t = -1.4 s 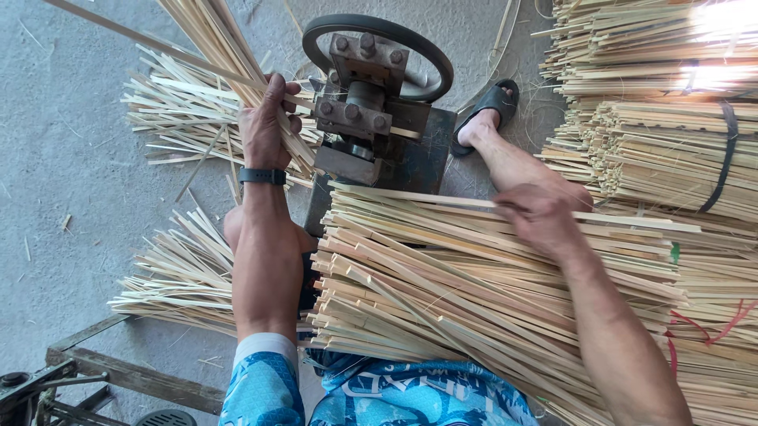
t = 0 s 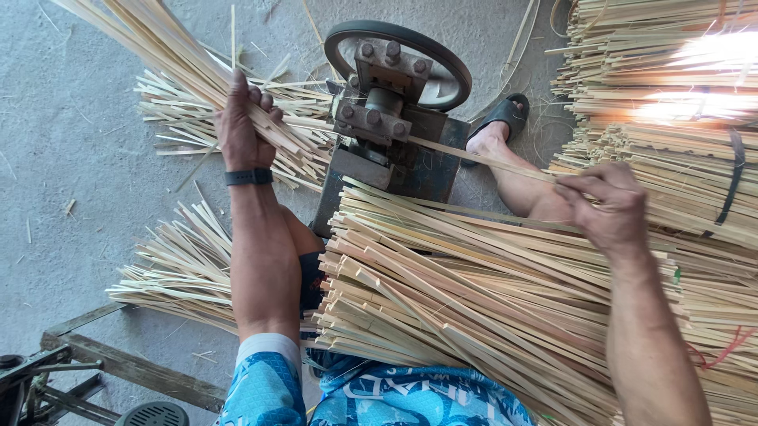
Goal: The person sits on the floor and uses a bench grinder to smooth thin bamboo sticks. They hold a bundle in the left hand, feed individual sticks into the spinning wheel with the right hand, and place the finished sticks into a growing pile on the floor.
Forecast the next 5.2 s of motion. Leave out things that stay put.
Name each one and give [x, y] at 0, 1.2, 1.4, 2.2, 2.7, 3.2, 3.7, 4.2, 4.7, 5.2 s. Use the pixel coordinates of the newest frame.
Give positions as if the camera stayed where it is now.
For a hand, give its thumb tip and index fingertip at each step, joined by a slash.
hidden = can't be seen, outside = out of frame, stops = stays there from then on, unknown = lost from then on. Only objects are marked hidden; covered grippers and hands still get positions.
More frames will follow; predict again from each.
thick bundle of bamboo sticks: [207, 73] [218, 67] [243, 66] [236, 68] [238, 71] [234, 70] [230, 72] [252, 65] [237, 68] [206, 71]
thin bamboo stick: hidden hidden hidden [570, 204] [497, 159] hidden hidden hidden hidden hidden
thin bamboo stick: hidden hidden hidden hidden hidden [580, 193] [502, 158] hidden hidden hidden
thin bamboo stick: hidden hidden hidden hidden hidden hidden hidden [536, 219] [525, 173] hidden
left hand: [234, 73]/[247, 84] [255, 79]/[258, 83] [289, 85]/[283, 81] [257, 72]/[267, 77] [280, 79]/[277, 80] [263, 76]/[268, 78] [266, 78]/[262, 75] [281, 71]/[287, 75] [281, 80]/[272, 80] [263, 77]/[270, 73]
right hand: [555, 187]/[559, 182] [556, 177]/[562, 172] [544, 172]/[550, 163] [563, 208]/[564, 204] [487, 198]/[485, 188] [576, 200]/[576, 197] [477, 201]/[479, 192] [516, 221]/[518, 208] [529, 185]/[528, 180] [488, 210]/[490, 206]

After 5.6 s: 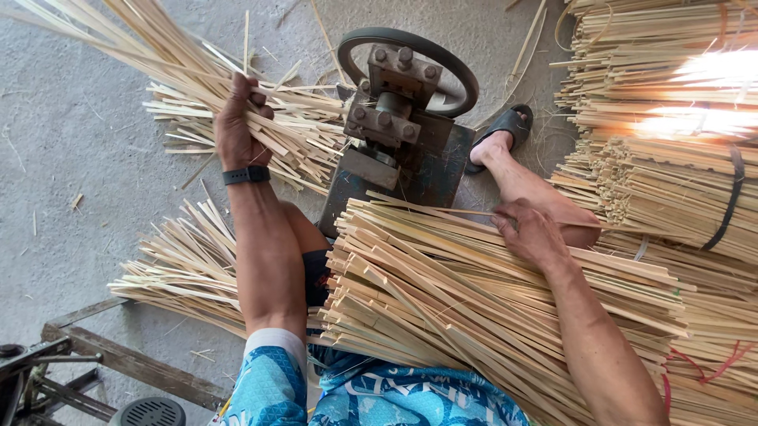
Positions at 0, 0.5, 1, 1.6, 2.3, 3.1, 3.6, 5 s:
thick bundle of bamboo sticks: [195, 73] [273, 96] [217, 88] [240, 85] [226, 75] [222, 73] [228, 74] [248, 73]
thin bamboo stick: hidden [341, 123] [547, 99] [594, 197] [543, 197] hidden hidden hidden
thin bamboo stick: hidden hidden hidden hidden hidden [596, 211] [566, 192] hidden
left hand: [234, 77]/[248, 80] [308, 95]/[299, 63] [236, 65]/[231, 45] [276, 95]/[273, 89] [281, 93]/[268, 88] [258, 75]/[265, 78] [267, 81]/[271, 85] [289, 82]/[283, 77]
right hand: [494, 217]/[495, 208] [368, 161]/[365, 127] [700, 206]/[686, 219] [690, 254]/[693, 274] [630, 236]/[655, 247] [601, 219]/[602, 220] [580, 204]/[584, 204] [488, 202]/[494, 190]

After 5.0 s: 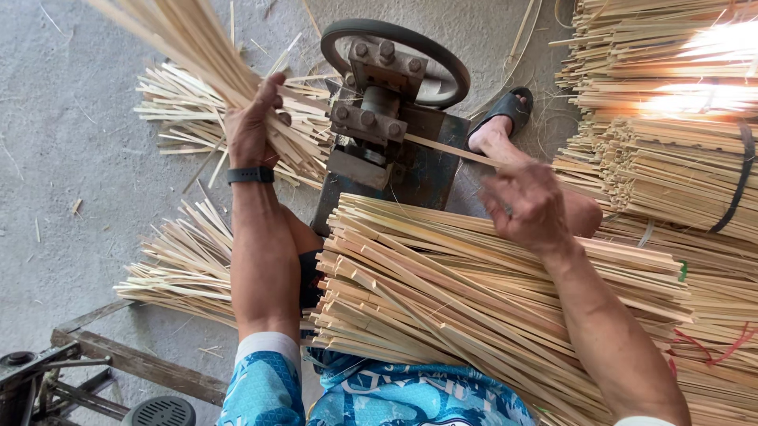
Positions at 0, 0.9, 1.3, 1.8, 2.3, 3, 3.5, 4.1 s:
thick bundle of bamboo sticks: [225, 73] [203, 71] [219, 69] [203, 66] [177, 76] [239, 64] [211, 55] [201, 60]
thin bamboo stick: hidden [585, 196] [504, 167] hidden hidden hidden hidden hidden
thin bamboo stick: hidden hidden hidden hidden [539, 229] [508, 161] hidden hidden
thin bamboo stick: hidden hidden hidden hidden hidden hidden [468, 173] [545, 173]
left hand: [267, 81]/[263, 76] [242, 74]/[248, 74] [264, 84]/[269, 79] [253, 73]/[255, 70] [215, 75]/[229, 79] [291, 80]/[281, 72] [261, 80]/[261, 75] [258, 79]/[254, 77]
right hand: [480, 196]/[486, 183] [602, 201]/[602, 204] [498, 195]/[503, 184] [515, 230]/[518, 221] [527, 234]/[529, 222] [526, 169]/[527, 154] [467, 188]/[457, 175] [504, 168]/[512, 158]

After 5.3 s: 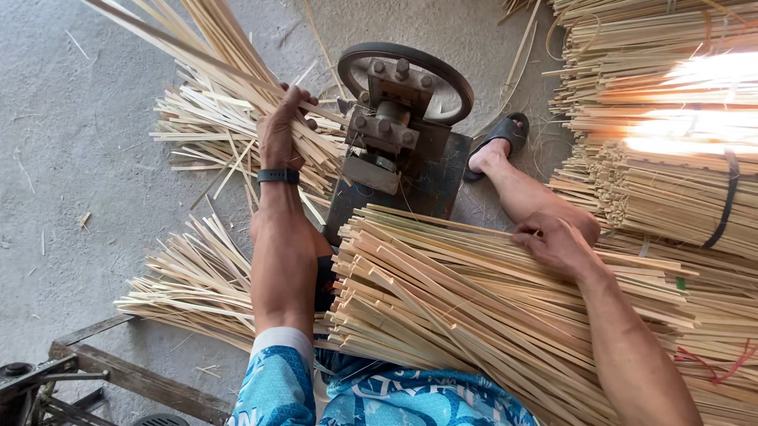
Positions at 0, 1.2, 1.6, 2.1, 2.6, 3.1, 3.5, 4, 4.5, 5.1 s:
thick bundle of bamboo sticks: [243, 73] [241, 72] [215, 78] [259, 86] [214, 85] [250, 76] [246, 72] [204, 78] [249, 79] [177, 125]
thin bamboo stick: hidden [532, 233] [549, 192] hidden hidden hidden hidden hidden hidden hidden
thin bamboo stick: hidden hidden hidden [518, 224] [580, 203] [509, 181] hidden hidden hidden hidden
thin bamboo stick: hidden hidden hidden hidden hidden [443, 187] [446, 192] [569, 205] [497, 175] hidden
left hand: [292, 91]/[289, 86] [280, 90]/[289, 95] [263, 88]/[267, 91] [298, 93]/[303, 92] [247, 85]/[256, 90] [298, 95]/[300, 93] [289, 91]/[294, 92] [257, 92]/[261, 95] [305, 106]/[298, 98] [201, 116]/[201, 115]
right hand: [516, 238]/[516, 235] [522, 237]/[519, 230] [555, 201]/[558, 197] [494, 225]/[503, 207] [579, 209]/[587, 205] [513, 198]/[541, 159] [467, 203]/[480, 181] [622, 224]/[635, 224] [500, 203]/[509, 192] [476, 231]/[477, 222]

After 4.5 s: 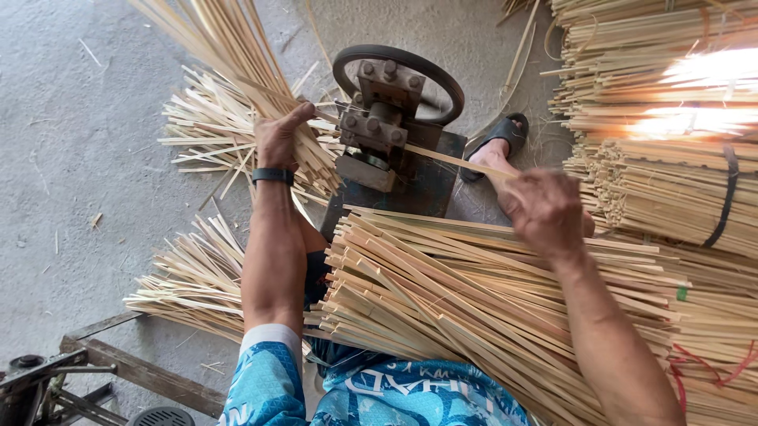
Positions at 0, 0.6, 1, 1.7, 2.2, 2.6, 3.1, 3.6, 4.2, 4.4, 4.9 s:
thick bundle of bamboo sticks: [255, 80] [185, 125] [167, 285] hidden hidden hidden hidden hidden hidden hidden hidden
small bundle of bamboo sticks: hidden hidden hidden hidden hidden [288, 95] [256, 88] [286, 96] [279, 95] [287, 95] [234, 84]
thin bamboo stick: hidden hidden hidden [521, 202] [502, 181] hidden hidden hidden hidden hidden hidden
thin bamboo stick: hidden hidden hidden hidden hidden [519, 223] [526, 186] hidden hidden hidden hidden
thin bamboo stick: hidden hidden hidden hidden hidden hidden hidden [512, 217] [514, 175] [490, 169] hidden
left hand: [308, 106]/[302, 99] [207, 116]/[208, 116] [220, 285]/[209, 297] [229, 218]/[196, 218] [314, 109]/[300, 100] [306, 91]/[309, 85] [265, 81]/[279, 79] [304, 90]/[314, 94] [300, 87]/[304, 101] [310, 89]/[317, 104] [237, 76]/[267, 83]
right hand: [500, 202]/[510, 191] [477, 230]/[478, 221] [477, 227]/[482, 219] [533, 203]/[537, 202] [522, 187]/[525, 184] [500, 221]/[504, 214] [537, 189]/[541, 187] [484, 213]/[487, 210] [478, 188]/[479, 177] [465, 212]/[468, 204] [547, 195]/[546, 194]

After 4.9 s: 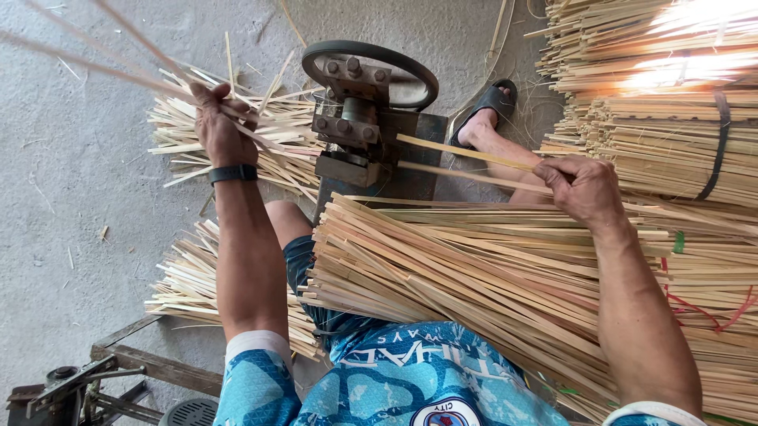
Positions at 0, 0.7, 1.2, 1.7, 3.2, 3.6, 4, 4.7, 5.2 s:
small bundle of bamboo sticks: [195, 95] [243, 89] [182, 97] [233, 89] [182, 99] [242, 98] [242, 95] [240, 93] [195, 90]
thin bamboo stick: [545, 189] [543, 185] [504, 159] hidden hidden hidden hidden hidden hidden
thin bamboo stick: hidden hidden hidden hidden [561, 171] [491, 157] hidden hidden hidden
thin bamboo stick: hidden hidden hidden hidden hidden hidden [527, 206] [492, 158] hidden
left hand: [196, 87]/[230, 89] [251, 88]/[270, 96] [194, 93]/[217, 101] [244, 85]/[256, 94] [190, 98]/[213, 98] [274, 94]/[276, 96] [256, 89]/[265, 97] [275, 95]/[275, 99] [208, 87]/[225, 93]
right hand: [534, 170]/[535, 170] [527, 190]/[528, 183] [465, 170]/[464, 153] [514, 194]/[512, 189] [543, 174]/[547, 171] [456, 190]/[454, 179] [514, 202]/[510, 201] [458, 197]/[457, 185] [540, 197]/[540, 194]

